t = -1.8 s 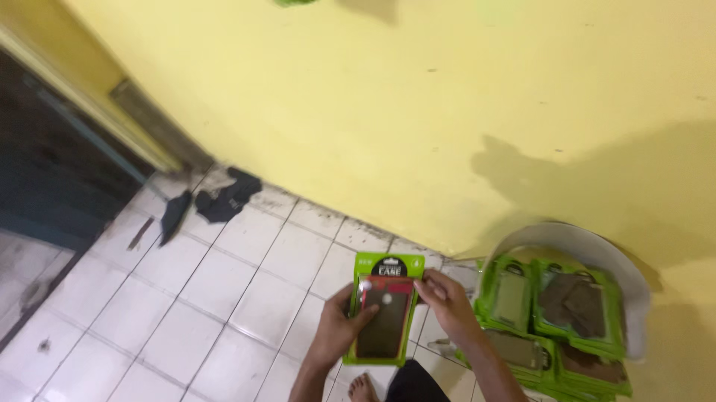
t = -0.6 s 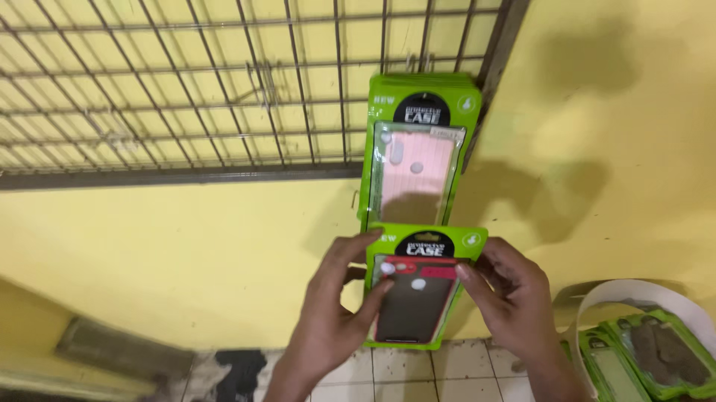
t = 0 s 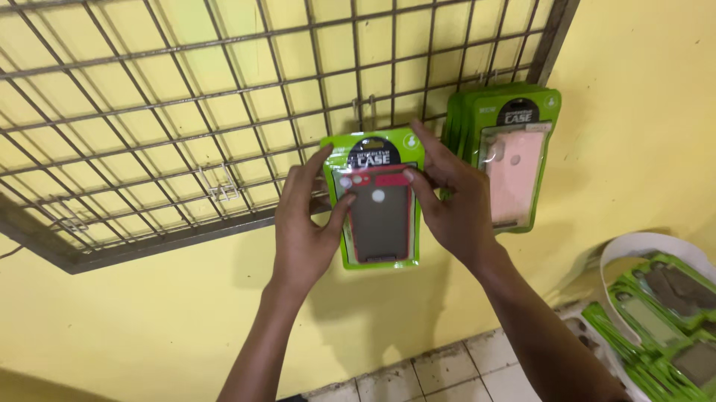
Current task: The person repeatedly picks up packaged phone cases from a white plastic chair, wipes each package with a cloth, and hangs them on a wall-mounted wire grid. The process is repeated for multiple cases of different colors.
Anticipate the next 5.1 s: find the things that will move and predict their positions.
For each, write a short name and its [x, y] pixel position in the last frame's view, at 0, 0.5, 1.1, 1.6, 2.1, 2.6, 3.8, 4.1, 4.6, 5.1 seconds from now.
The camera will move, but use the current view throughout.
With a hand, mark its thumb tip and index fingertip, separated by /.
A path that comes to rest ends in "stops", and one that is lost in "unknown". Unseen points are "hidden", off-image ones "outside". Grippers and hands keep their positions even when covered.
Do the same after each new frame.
packaged red and black phone case: [377, 203] [374, 194] [357, 191] [359, 193] [346, 177] [346, 177] hidden hidden hidden hidden
brown wiping cloth: [680, 288] [680, 288] [680, 288] [680, 288] [680, 288] [680, 288] [680, 288] [680, 288] [676, 252] outside
left hand: [352, 197]/[332, 144] [351, 185]/[329, 130] [340, 185]/[320, 143] [340, 193]/[319, 151] [334, 242]/[315, 214] [441, 384]/[437, 362] outside outside/[714, 272] [700, 276]/[681, 269] outside/[687, 277]
right hand: [408, 174]/[416, 123] [414, 162]/[410, 125] [388, 163]/[380, 136] [385, 172]/[380, 140] [381, 258]/[385, 222] [509, 381]/[508, 357] outside outside [683, 250]/[686, 238] outside

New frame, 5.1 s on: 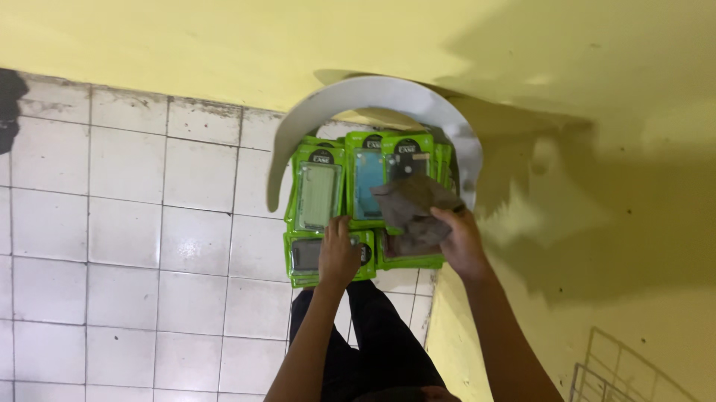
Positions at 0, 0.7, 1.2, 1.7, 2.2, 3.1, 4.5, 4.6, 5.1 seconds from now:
packaged smoky black phone case: [315, 255] [343, 243] [338, 242] [353, 328] outside [286, 361] [242, 374] [244, 369] [266, 333]
brown wiping cloth: [416, 210] [430, 300] [416, 323] [391, 356] hidden outside outside outside outside
left hand: [358, 247]/[348, 218] [330, 274]/[345, 238] [331, 270]/[344, 244] [328, 372]/[319, 307] outside outside/[242, 346] outside outside/[227, 399] [181, 363]/[247, 336]
right hand: [430, 210]/[427, 197] [446, 300]/[442, 276] [429, 322]/[423, 296] [397, 339]/[419, 292] outside outside/[351, 399] outside outside outside

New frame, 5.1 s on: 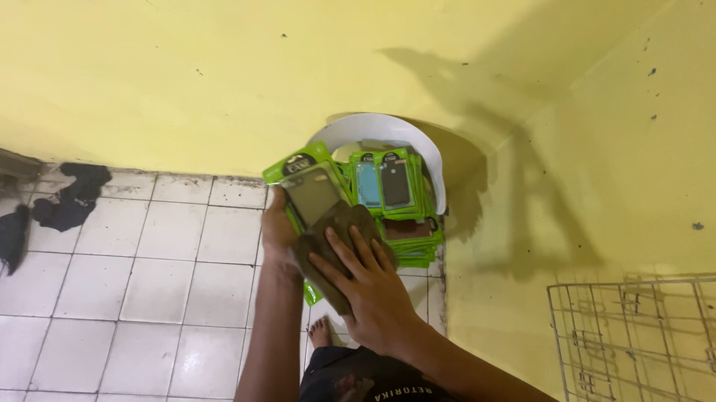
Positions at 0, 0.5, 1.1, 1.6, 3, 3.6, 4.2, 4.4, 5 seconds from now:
packaged smoky black phone case: [315, 203] [287, 221] [337, 266] [300, 273] outside outside outside outside outside
brown wiping cloth: [339, 248] [389, 227] [365, 178] [380, 185] stops
left hand: [276, 187]/[314, 171] [246, 194]/[277, 184] [305, 237]/[330, 238] [257, 249]/[276, 243] outside outside outside outside outside
right hand: [336, 303]/[312, 254] [388, 217]/[390, 206] [381, 186]/[388, 170] [300, 221]/[300, 231] outside outside outside outside outside

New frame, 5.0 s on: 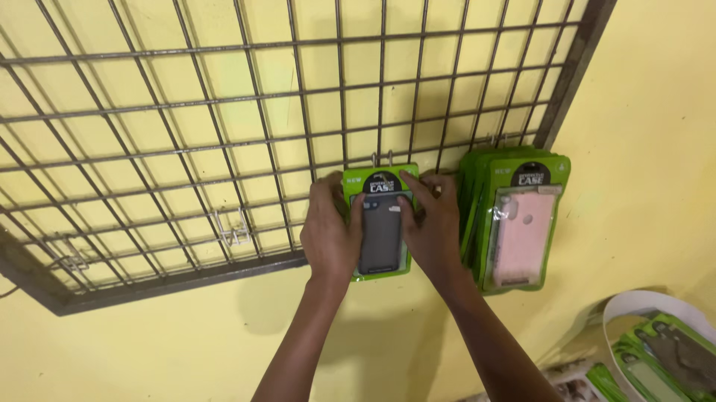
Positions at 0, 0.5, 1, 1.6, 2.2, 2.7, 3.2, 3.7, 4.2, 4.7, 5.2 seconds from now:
packaged mint green phone case: [646, 374] [646, 374] [646, 374] [646, 374] [646, 374] [646, 374] [603, 335] [656, 334] outside outside outside
brown wiping cloth: [682, 352] [682, 352] [682, 352] [682, 352] [632, 318] [678, 314] outside outside outside outside outside
left hand: [360, 194]/[337, 175] [417, 367]/[417, 361] outside/[520, 400] [639, 355]/[629, 356] [619, 352]/[592, 336] [694, 349]/[677, 330] [616, 368]/[576, 353] [661, 368]/[623, 350] outside [713, 305]/outside outside
right hand: [400, 198]/[400, 170] outside/[433, 384] outside [712, 385]/[706, 385] [637, 332]/[638, 315] [676, 324]/[654, 331] outside/[701, 349] outside outside outside outside

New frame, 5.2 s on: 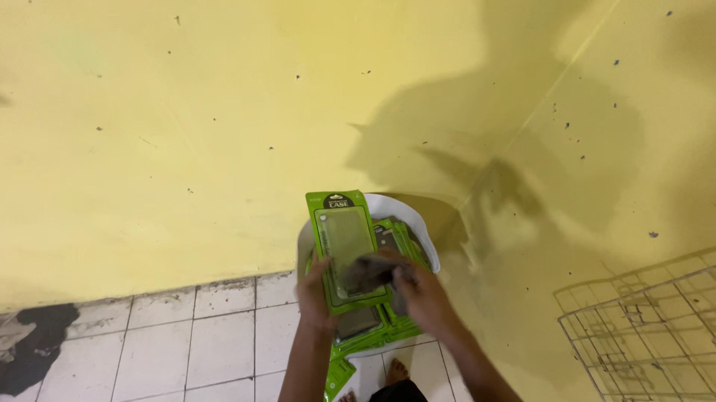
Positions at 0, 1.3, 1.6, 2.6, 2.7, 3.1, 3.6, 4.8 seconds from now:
packaged mint green phone case: [346, 248] [361, 296] [334, 268] [346, 286] [329, 273] [313, 269] [337, 309] [202, 345]
brown wiping cloth: [375, 275] [350, 235] [326, 260] [364, 221] [342, 236] [340, 241] [371, 222] outside
left hand: [323, 253]/[335, 231] [334, 263]/[363, 245] [306, 262]/[331, 239] [331, 265]/[334, 249] [321, 264]/[335, 248] [285, 253]/[312, 243] [319, 275]/[332, 278] [161, 344]/[166, 333]
right hand: [397, 272]/[391, 257] [338, 260]/[327, 229] [326, 294]/[310, 267] [359, 267]/[354, 236] [327, 283]/[321, 247] [337, 310]/[322, 294] [366, 258]/[365, 258] [197, 300]/[196, 300]

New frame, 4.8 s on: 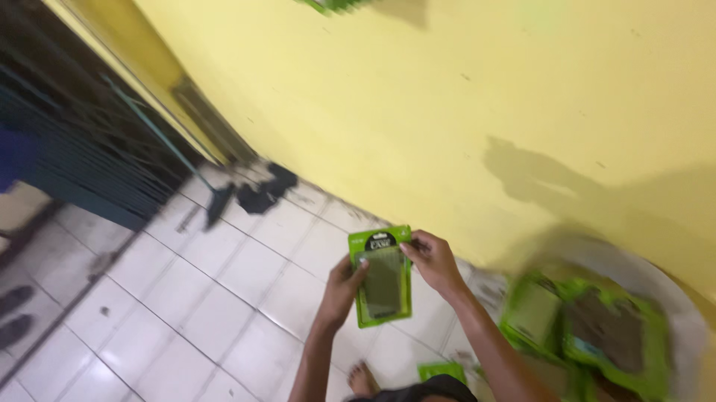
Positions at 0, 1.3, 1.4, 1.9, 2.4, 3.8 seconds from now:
packaged mint green phone case: [381, 278] outside outside outside outside hidden
left hand: [365, 265]/[370, 257] outside outside outside [211, 135]/[219, 129] [530, 269]/[533, 271]
right hand: [402, 246]/[400, 244] outside outside outside [221, 157]/[228, 137] [580, 352]/[596, 342]

